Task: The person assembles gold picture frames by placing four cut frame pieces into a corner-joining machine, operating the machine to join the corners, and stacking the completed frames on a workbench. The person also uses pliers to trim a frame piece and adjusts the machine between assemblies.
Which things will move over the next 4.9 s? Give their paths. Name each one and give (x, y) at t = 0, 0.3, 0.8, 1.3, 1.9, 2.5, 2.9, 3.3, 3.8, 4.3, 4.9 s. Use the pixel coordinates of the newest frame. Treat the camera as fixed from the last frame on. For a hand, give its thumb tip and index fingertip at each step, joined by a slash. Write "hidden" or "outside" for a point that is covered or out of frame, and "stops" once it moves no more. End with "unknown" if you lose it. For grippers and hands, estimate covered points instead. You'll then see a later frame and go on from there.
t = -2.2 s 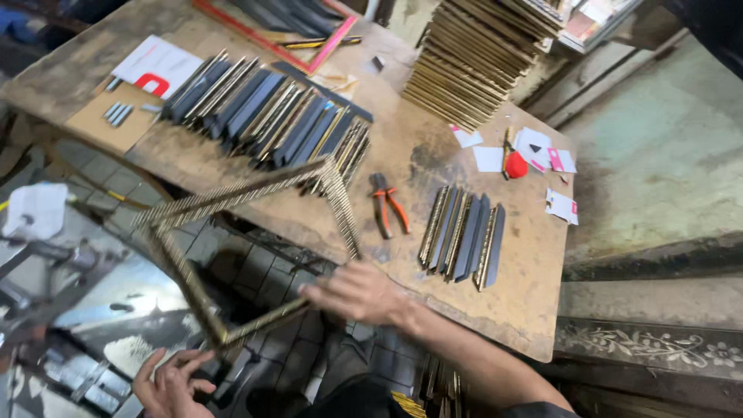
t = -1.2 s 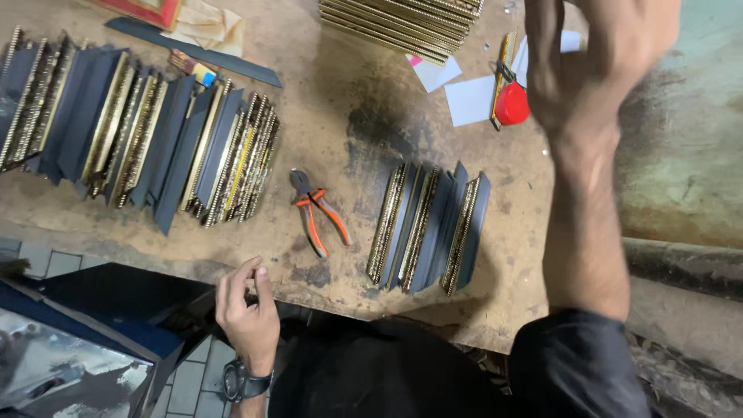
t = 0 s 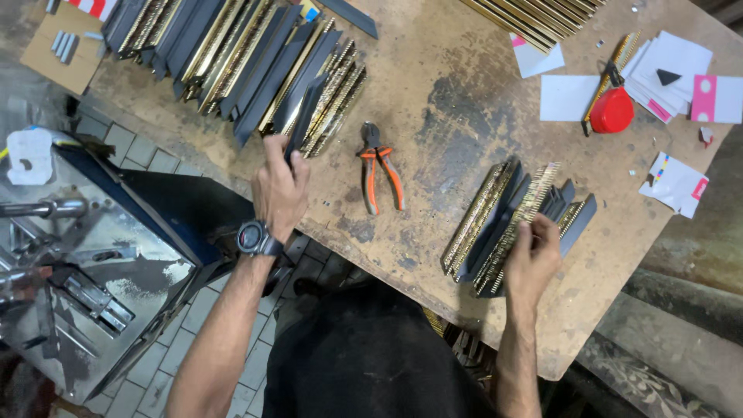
orange-handled pliers: (378, 166) (378, 166) (428, 130) (586, 15) hidden hidden hidden hidden hidden hidden hidden
gold and black frame piece: (302, 118) (211, 216) (194, 290) (225, 260) (112, 347) (63, 277) (61, 276) (69, 271) (65, 288) (64, 294) (59, 291)
gold and black frame piece: (525, 215) (487, 190) (451, 106) outside (222, 253) (109, 227) (116, 226) (114, 222) (119, 236) (118, 240) (90, 244)
left hand: (294, 153)/(284, 145) (217, 237)/(209, 225) (205, 299)/(207, 296) (233, 276)/(232, 273) (125, 336)/(118, 324) (87, 279)/(66, 276) (86, 280)/(67, 276) (90, 273)/(75, 268) (85, 288)/(68, 285) (88, 289)/(72, 287) (90, 297)/(68, 294)
right hand: (522, 224)/(533, 213) (459, 209)/(504, 180) (420, 145)/(462, 105) (577, 31)/outside (232, 263)/(216, 252) (127, 237)/(100, 233) (125, 229)/(99, 226) (122, 232)/(101, 227) (122, 243)/(99, 239) (119, 244)/(97, 240) (109, 265)/(83, 252)

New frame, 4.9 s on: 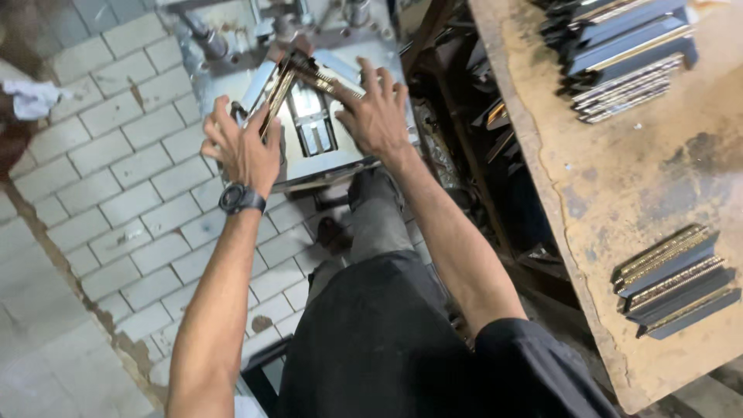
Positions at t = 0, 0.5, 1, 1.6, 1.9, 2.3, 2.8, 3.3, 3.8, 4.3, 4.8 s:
gold and black frame piece: (274, 102) (280, 131) stops
gold and black frame piece: (331, 86) (345, 118) stops
gold and black frame piece: hidden hidden hidden (634, 89) (512, 72) (307, 180) (272, 120) (282, 94) stops
gold and black frame piece: hidden hidden (680, 300) (723, 309) (709, 246) (460, 164) (324, 93) (339, 90) (325, 82) stops
left hand: (278, 129)/(266, 111) (455, 194)/(459, 181) (591, 151)/(593, 134) (607, 90)/(611, 82) (504, 101)/(499, 95) (318, 202)/(309, 190) (265, 150)/(256, 136) (278, 116)/(271, 103) (280, 113)/(274, 97) (277, 108)/(270, 98) (280, 118)/(275, 108)
right hand: (338, 115)/(336, 88) (660, 276)/(647, 276) (661, 304)/(664, 312) (722, 305)/(724, 312) (699, 257)/(722, 248) (481, 193)/(483, 172) (365, 142)/(346, 118) (358, 119)/(355, 102) (340, 98)/(333, 80) (335, 99)/(333, 82) (338, 106)/(338, 92)

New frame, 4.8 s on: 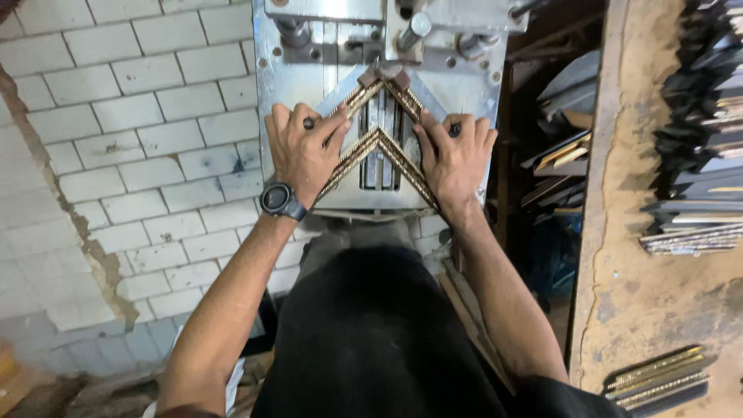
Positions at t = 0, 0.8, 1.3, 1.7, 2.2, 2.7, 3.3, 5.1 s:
gold and black frame piece: (348, 163) (395, 224) (331, 247) (346, 230) (342, 253) (344, 244) (350, 241) hidden
gold and black frame piece: (409, 170) (370, 134) (344, 110) (350, 106) (350, 113) (352, 109) (354, 108) hidden
gold and black frame piece: (353, 104) (367, 129) (435, 119) (428, 117) (429, 127) (420, 114) (421, 115) hidden
gold and black frame piece: (412, 108) (444, 150) (416, 237) (416, 233) (411, 243) (404, 228) (406, 224) hidden
left hand: (349, 131)/(348, 119) (383, 191)/(394, 173) (324, 161)/(312, 155) (347, 135)/(343, 117) (347, 136)/(343, 119) (348, 133)/(344, 115) (352, 131)/(348, 115) (497, 197)/(480, 186)
right hand: (418, 135)/(425, 121) (446, 170)/(445, 130) (448, 168)/(455, 151) (437, 150)/(446, 134) (434, 163)/(443, 139) (424, 133)/(430, 118) (422, 131)/(429, 117) (437, 175)/(444, 141)

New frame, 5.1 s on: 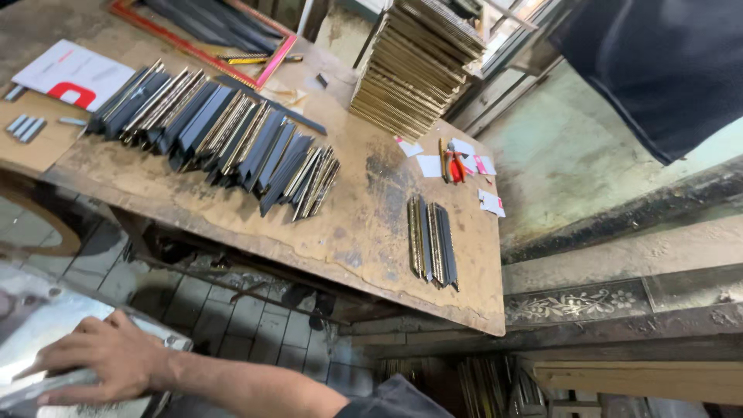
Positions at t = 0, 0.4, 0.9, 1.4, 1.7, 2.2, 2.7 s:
gold and black frame piece: hidden hidden (67, 346) (22, 340) (19, 334) (10, 351) (32, 346)
gold and black frame piece: hidden hidden (165, 407) (132, 397) (131, 396) (113, 413) (123, 414)
left hand: (103, 361)/(90, 367) (113, 359)/(103, 368) outside outside outside outside outside
right hand: (54, 402)/(42, 368) (81, 384)/(57, 341) (122, 342)/(63, 327) (64, 339)/(50, 330) (51, 338)/(45, 328) (45, 348)/(37, 339) (44, 358)/(35, 342)

